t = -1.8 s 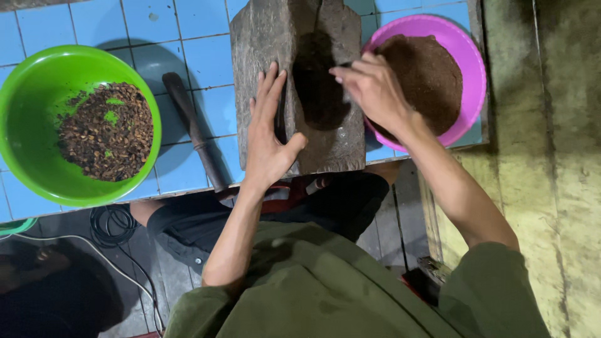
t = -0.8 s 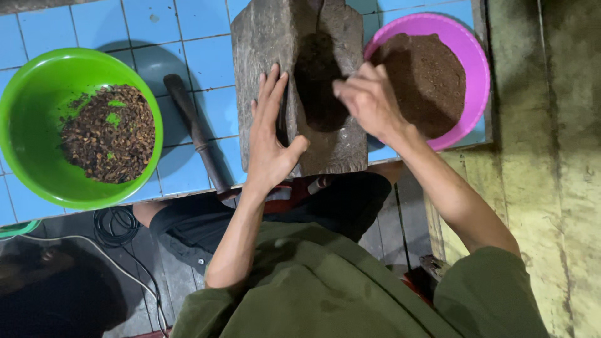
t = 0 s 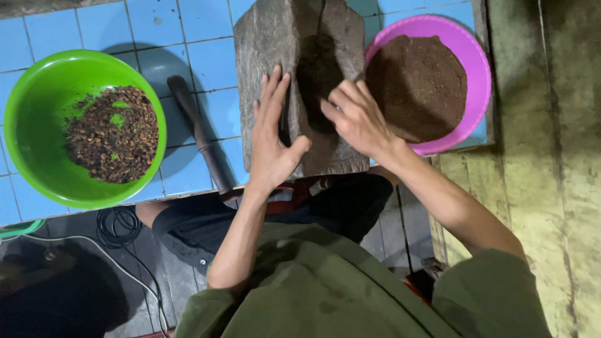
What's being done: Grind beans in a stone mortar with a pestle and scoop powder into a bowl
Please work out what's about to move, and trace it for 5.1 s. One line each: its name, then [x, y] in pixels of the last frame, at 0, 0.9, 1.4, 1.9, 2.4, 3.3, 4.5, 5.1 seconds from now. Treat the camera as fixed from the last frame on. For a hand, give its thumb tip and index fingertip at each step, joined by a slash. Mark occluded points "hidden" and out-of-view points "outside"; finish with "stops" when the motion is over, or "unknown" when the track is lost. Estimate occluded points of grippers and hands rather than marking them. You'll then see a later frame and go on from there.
rectangular block mortar: [301, 86] [299, 88] [301, 88] [298, 89] [291, 95] [266, 92] [222, 109] [239, 97]
metal spoon: hidden [336, 111] [466, 68] [462, 83] [354, 101] [304, 95] [251, 63] [301, 84]
left hand: [311, 136]/[288, 75] [306, 141]/[290, 74] [309, 136]/[289, 76] [309, 135]/[288, 77] [287, 147]/[272, 80] [227, 136]/[208, 81] [252, 171]/[206, 151] [156, 99]/[137, 72]
right hand: [327, 104]/[325, 104] [345, 110]/[339, 104] [501, 87]/[496, 80] [482, 104]/[482, 93] [370, 107]/[373, 105] [323, 100]/[326, 96] [267, 58]/[273, 57] [324, 99]/[324, 102]

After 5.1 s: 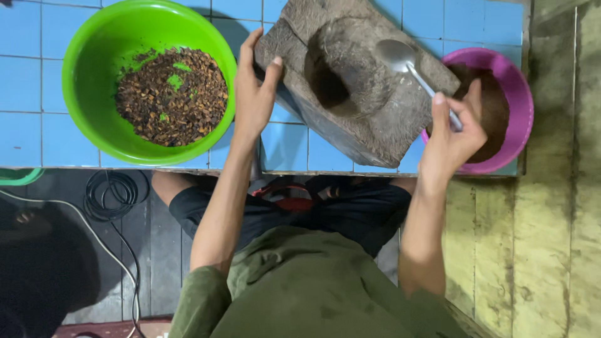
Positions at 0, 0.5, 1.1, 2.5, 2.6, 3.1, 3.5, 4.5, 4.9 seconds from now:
metal spoon: [417, 77] [391, 75] [353, 71] [367, 104] [375, 103] [516, 127] [478, 77] [359, 105] [385, 105]
left hand: [275, 60]/[262, 29] [270, 84]/[256, 62] stops
right hand: [439, 95]/[435, 99] [422, 82]/[426, 87] [372, 65]/[379, 62] [398, 94]/[399, 104] [414, 96]/[410, 95] [542, 133]/[549, 140] [521, 91]/[515, 95] [384, 108]/[383, 118] [423, 115]/[417, 110]

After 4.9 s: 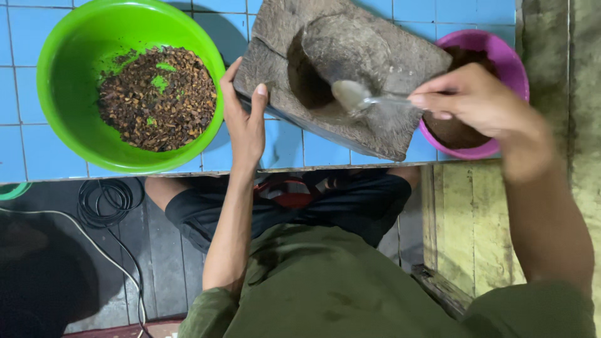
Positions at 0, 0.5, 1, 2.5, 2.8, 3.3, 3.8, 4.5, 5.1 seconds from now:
metal spoon: [376, 99] [523, 110] [479, 82] [436, 51] [432, 54] [431, 56] [456, 57] [246, 134] [166, 152]
left hand: [258, 85]/[241, 61] [292, 112]/[236, 65] [292, 114]/[233, 68] [301, 158]/[244, 126] [303, 159]/[243, 126] [303, 158]/[243, 127] [219, 170]/[225, 158] [122, 188]/[133, 184] [172, 170]/[173, 165]
right hand: [416, 107]/[409, 101] [549, 125]/[547, 124] [474, 117]/[462, 121] [439, 86]/[430, 89] [436, 89]/[429, 94] [435, 93]/[428, 98] [453, 101]/[447, 102] [255, 177]/[252, 165] [183, 181]/[192, 177]

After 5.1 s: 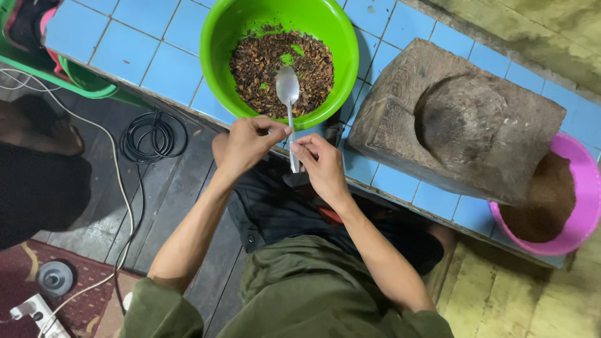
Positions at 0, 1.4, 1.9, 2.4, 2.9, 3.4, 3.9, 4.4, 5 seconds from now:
metal spoon: [290, 115] [267, 113] [271, 109] [277, 106] [284, 108] [281, 105] [270, 65] [291, 83] [287, 82]
dark long pestle: hidden [347, 170] [471, 239] [501, 182] [499, 167] [516, 152] stops
left hand: [288, 131]/[290, 128] [248, 103]/[260, 105] [272, 121]/[266, 110] [265, 118]/[268, 105] [268, 118]/[273, 109] [266, 110]/[272, 103] [258, 53]/[265, 61] [290, 80]/[285, 98] [284, 72]/[279, 95]
right hand: [291, 145]/[294, 146] [346, 214]/[350, 187] [486, 334]/[499, 284] [533, 240]/[516, 232] [543, 199]/[522, 165] [569, 156]/[570, 156] [567, 154]/[557, 155] [572, 151]/[557, 151] [566, 155]/[549, 154]

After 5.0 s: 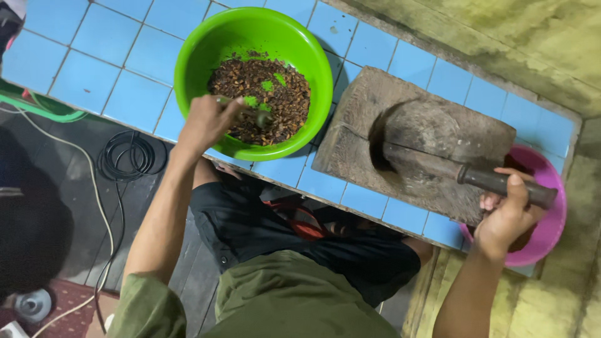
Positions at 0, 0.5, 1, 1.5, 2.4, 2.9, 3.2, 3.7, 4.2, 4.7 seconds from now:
metal spoon: [246, 110] [251, 108] [247, 106] [233, 100] [228, 92] [230, 95] [233, 95] [317, 81] [400, 108] [297, 64]
left hand: [242, 101]/[239, 123] [249, 93]/[256, 113] [239, 92]/[250, 107] [213, 83]/[231, 95] [209, 76]/[228, 90] [212, 79]/[231, 93] [214, 78]/[233, 92] [298, 55]/[315, 76] [401, 113]/[399, 112] [273, 48]/[292, 58]

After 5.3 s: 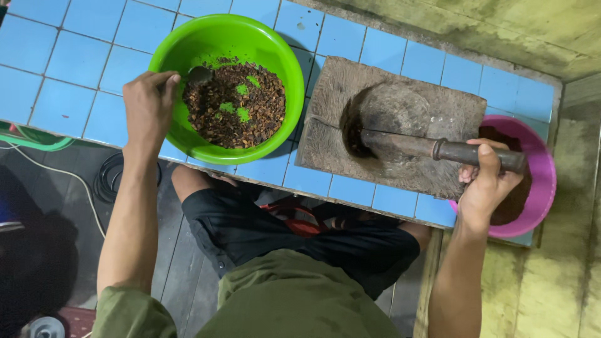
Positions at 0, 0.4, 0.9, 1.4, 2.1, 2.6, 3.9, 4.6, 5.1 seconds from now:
metal spoon: [186, 79] [215, 116] [224, 117] [226, 115] [204, 98] [224, 111] [202, 95] [220, 81] [357, 92]
left hand: [178, 77]/[178, 74] [211, 108]/[211, 123] [218, 104]/[222, 123] [219, 102]/[223, 118] [184, 86]/[195, 96] [217, 102]/[224, 117] [182, 86]/[195, 92] [195, 70]/[212, 77] [348, 93]/[351, 89]

